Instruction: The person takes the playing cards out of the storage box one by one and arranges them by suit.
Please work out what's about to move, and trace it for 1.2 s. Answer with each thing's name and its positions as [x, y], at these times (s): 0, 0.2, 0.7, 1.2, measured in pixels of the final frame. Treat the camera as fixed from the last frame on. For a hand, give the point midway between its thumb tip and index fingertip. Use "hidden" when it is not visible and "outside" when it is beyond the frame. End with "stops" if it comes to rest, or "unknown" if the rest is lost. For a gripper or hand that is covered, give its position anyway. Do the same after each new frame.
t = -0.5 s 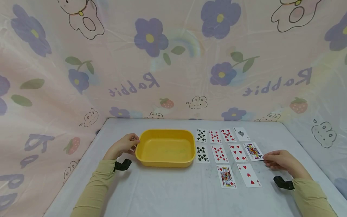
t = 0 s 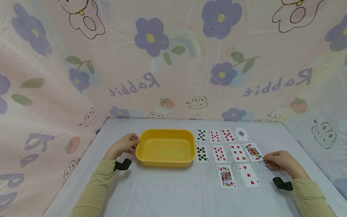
right hand: [266, 160] [266, 160] [266, 160] [265, 152]

